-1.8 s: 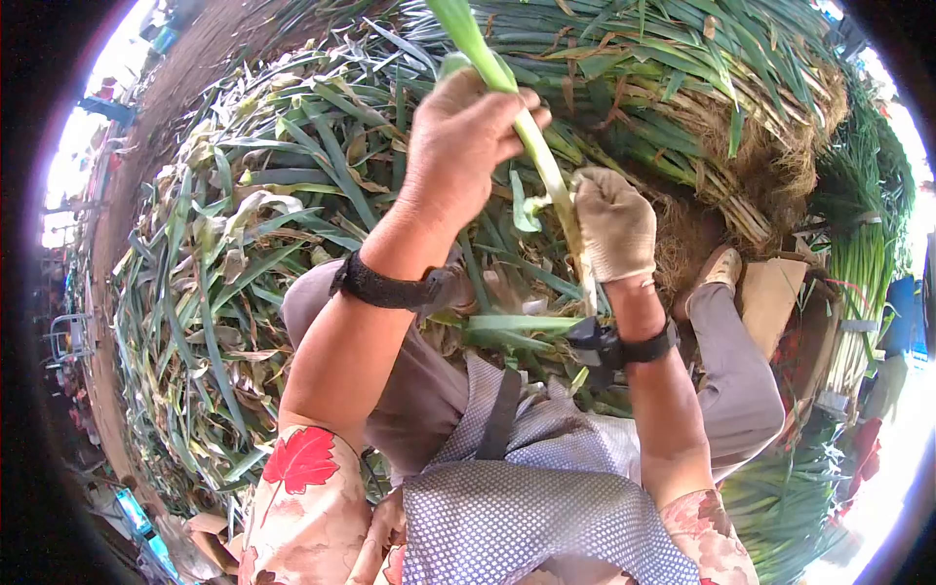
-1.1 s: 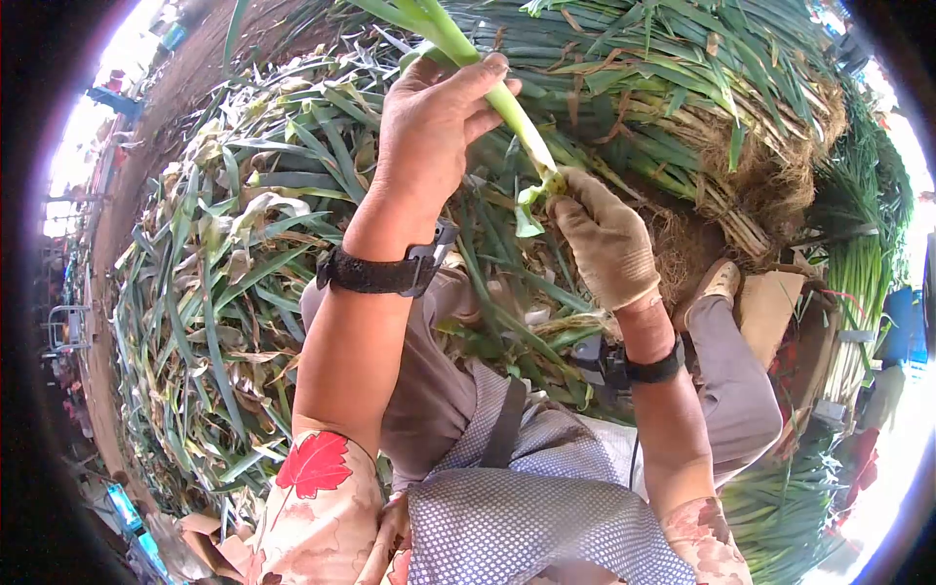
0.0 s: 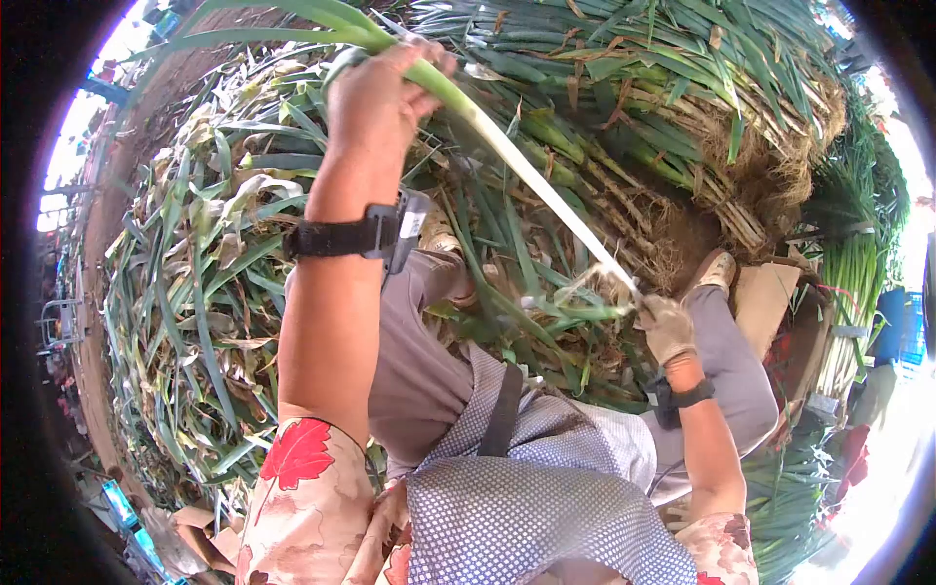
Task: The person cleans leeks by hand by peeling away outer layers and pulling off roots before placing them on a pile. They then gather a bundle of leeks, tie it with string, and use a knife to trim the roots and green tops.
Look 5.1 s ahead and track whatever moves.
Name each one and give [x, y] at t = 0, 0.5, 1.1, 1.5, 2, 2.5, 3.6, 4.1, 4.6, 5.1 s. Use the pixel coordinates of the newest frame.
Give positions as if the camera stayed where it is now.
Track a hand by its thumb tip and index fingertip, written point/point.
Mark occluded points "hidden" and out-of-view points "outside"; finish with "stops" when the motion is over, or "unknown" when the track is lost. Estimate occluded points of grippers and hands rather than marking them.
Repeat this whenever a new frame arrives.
slender leek with long leaves: [480, 123] [533, 125] [420, 135] [424, 135] [540, 136] [853, 408] hidden hidden hidden hidden
medium leek with roots: hidden hidden hidden hidden hidden hidden hidden [612, 92] [571, 111] [558, 236]
left hand: [417, 45]/[426, 48] [527, 76]/[526, 79] [323, 25]/[334, 27] [340, 32]/[345, 39] [496, 43]/[515, 79] [287, 55]/[300, 41] [470, 67]/[481, 70] [512, 103]/[498, 116] [523, 144]/[522, 165] [544, 243]/[553, 255]
right hand: [642, 314]/[646, 302] [551, 127]/[554, 115] [599, 286]/[604, 280] [620, 318]/[636, 292] [558, 209]/[558, 206] [842, 425]/[829, 419] [670, 214]/[673, 210] [634, 216]/[641, 212] [632, 201]/[630, 220] [613, 347]/[625, 322]

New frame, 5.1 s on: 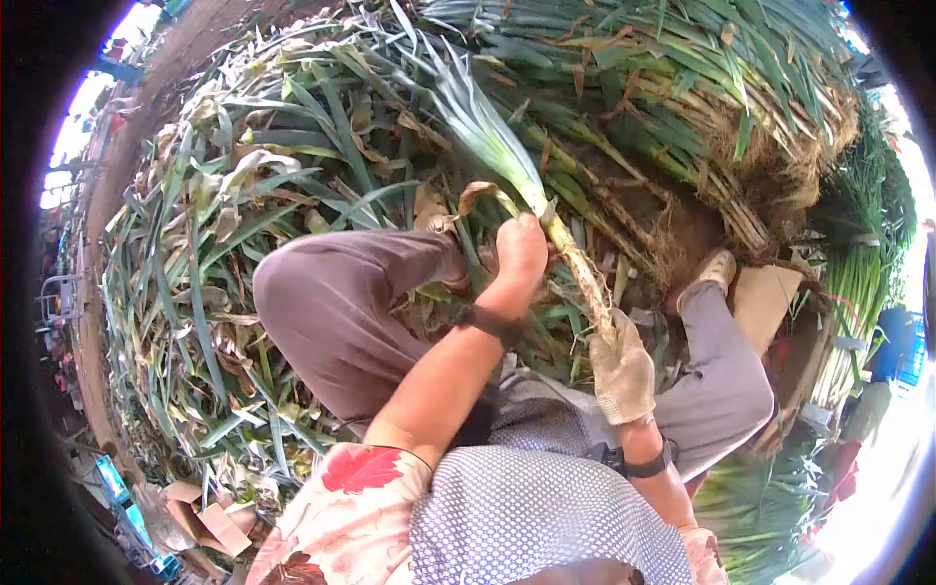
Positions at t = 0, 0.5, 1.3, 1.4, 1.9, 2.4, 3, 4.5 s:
medium leek with roots: [550, 219] [556, 243] [556, 230] [545, 229] [539, 236] [583, 225] [556, 214] [487, 188]
left hand: [537, 227]/[547, 240] [516, 206]/[526, 220] [550, 285]/[546, 284] [529, 224]/[532, 221] [532, 221]/[529, 217] [611, 367]/[610, 363] [553, 248]/[561, 260] [478, 89]/[469, 106]
right hand: [601, 337]/[616, 312] [616, 371]/[603, 361] [613, 339]/[584, 335] [603, 349]/[582, 346] [595, 352]/[580, 355] [625, 331]/[606, 321] [619, 338]/[596, 334] [603, 319]/[607, 292]

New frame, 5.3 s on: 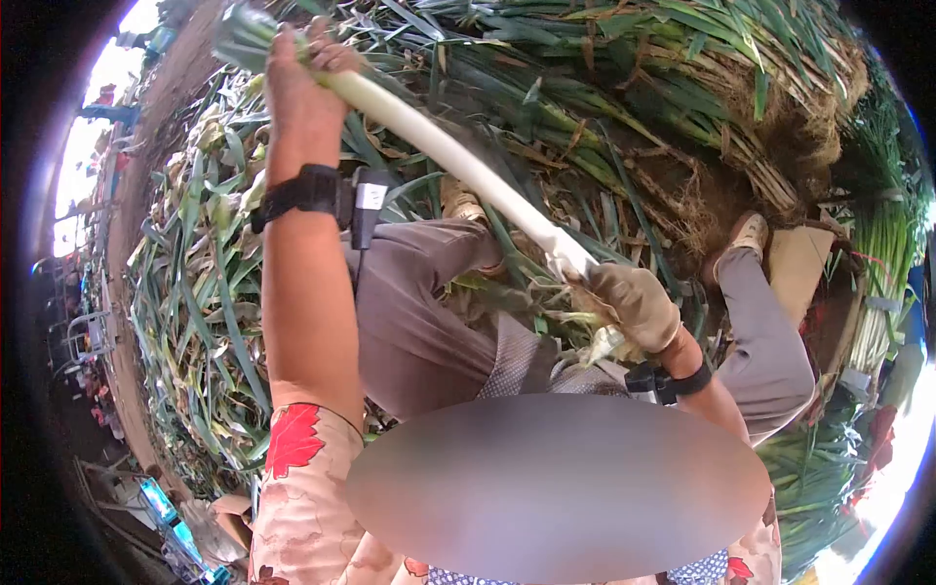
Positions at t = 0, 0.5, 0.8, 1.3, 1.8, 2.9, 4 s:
medium leek with roots: [409, 124] [397, 109] [516, 115] [871, 479] hidden hidden hidden
thick leek with bushy roots: hidden hidden hidden [638, 148] [638, 148] [588, 113] [587, 200]
left hand: [294, 27]/[321, 30] [248, 25]/[296, 12] outside [572, 40]/[586, 53] [542, 37]/[556, 52] [554, 120]/[551, 135] [605, 232]/[627, 233]
right hand: [590, 297]/[585, 275] [644, 266]/[658, 259] [545, 197]/[555, 165] [863, 472]/[875, 468] [863, 311]/[866, 305] [648, 207]/[647, 222] [653, 336]/[621, 314]

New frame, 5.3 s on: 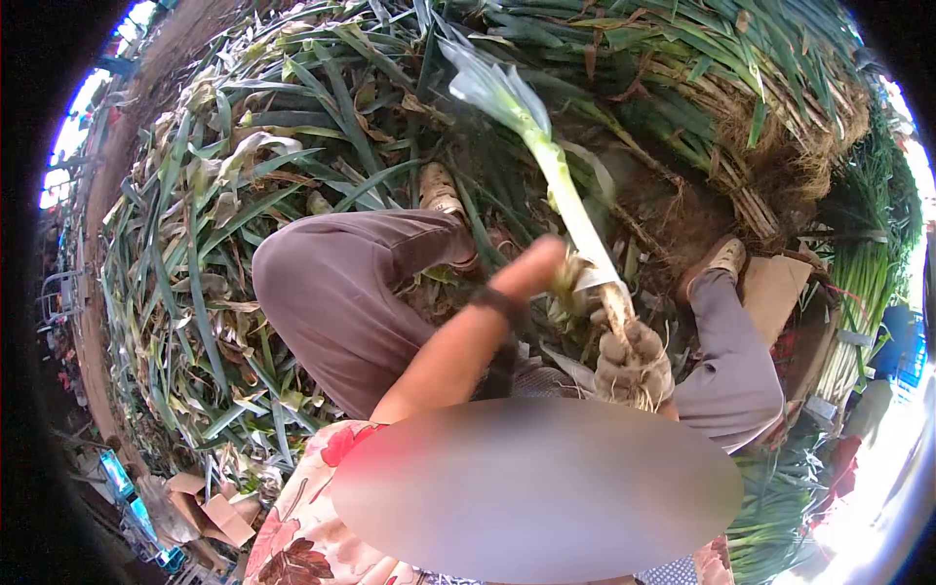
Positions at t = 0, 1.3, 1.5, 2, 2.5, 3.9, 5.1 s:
thick leek with bushy roots: [563, 190] [580, 193] [564, 199] [615, 191] [511, 103] [457, 113] [405, 72]
left hand: [579, 263]/[580, 264] [551, 173]/[544, 174] [538, 165]/[526, 165] [564, 370]/[560, 348] outside [401, 8]/[390, 18] outside/[308, 10]
right hand: [639, 329]/[607, 325] [624, 335]/[626, 322] [611, 341]/[616, 322] [636, 318]/[628, 307] [599, 337]/[635, 268] [630, 301]/[577, 330] [573, 205]/[613, 151]

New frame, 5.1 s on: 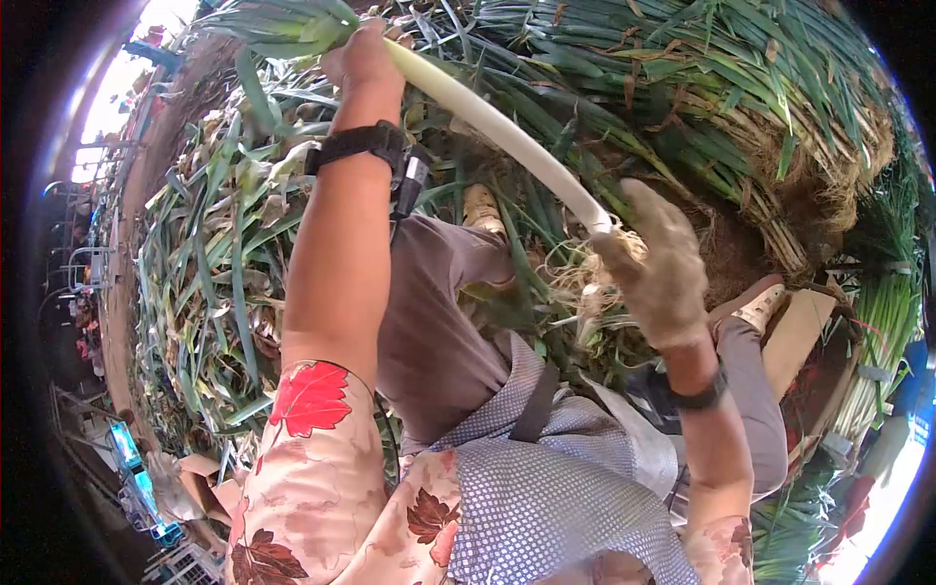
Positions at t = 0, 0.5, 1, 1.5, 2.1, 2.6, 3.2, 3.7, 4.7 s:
thick leek with bushy roots: [456, 99] [450, 103] [465, 110] [466, 122] [497, 116] [629, 162] [801, 584] outside hidden
left hand: [379, 20]/[365, 33] [369, 18]/[368, 23] [383, 13]/[381, 19] [359, 39]/[360, 42] [416, 18]/[415, 23] [609, 59]/[599, 61] [678, 122]/[680, 120] [659, 130]/[659, 127] [615, 127]/[614, 121]
right hand: [606, 236]/[643, 187] [566, 213]/[570, 188] [573, 225]/[587, 216] [664, 314]/[684, 280] [688, 319]/[701, 298] [631, 287]/[649, 253] [780, 582]/[774, 582] outside [772, 305]/[778, 287]

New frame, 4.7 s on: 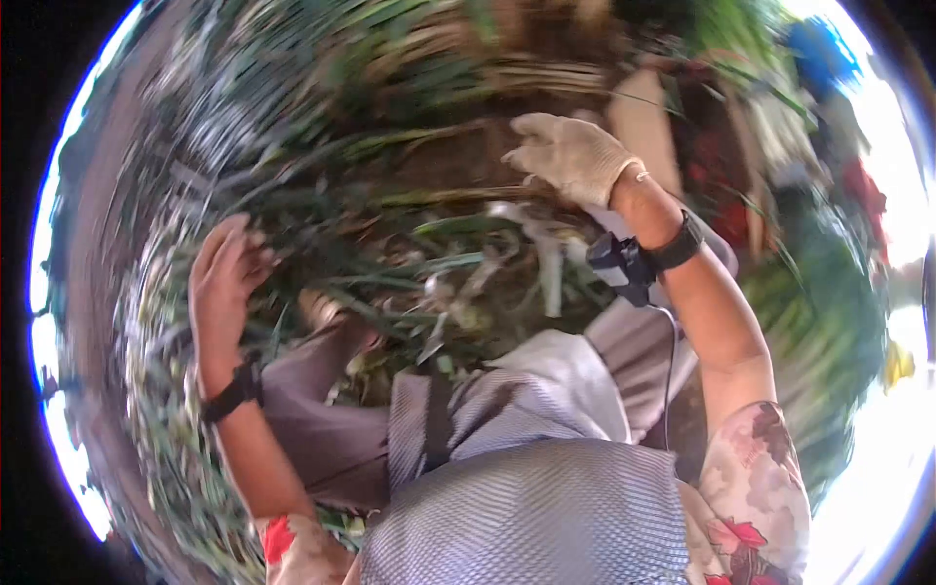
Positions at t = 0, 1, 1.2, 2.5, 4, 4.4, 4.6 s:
thin leek with short leaves: hidden [384, 195] [333, 207] [328, 279] [345, 254] [341, 271] [323, 263]
left hand: [232, 235]/[242, 219] [268, 272]/[268, 259] [307, 262]/[304, 256] [310, 274]/[317, 274] [349, 259]/[359, 257] [366, 263]/[365, 261] [440, 285]/[435, 272]
right hand: [524, 165]/[526, 138] [464, 199]/[473, 191] [404, 213]/[411, 203] [414, 360]/[416, 336] [435, 310]/[432, 277] [441, 317]/[435, 290] [462, 269]/[440, 271]

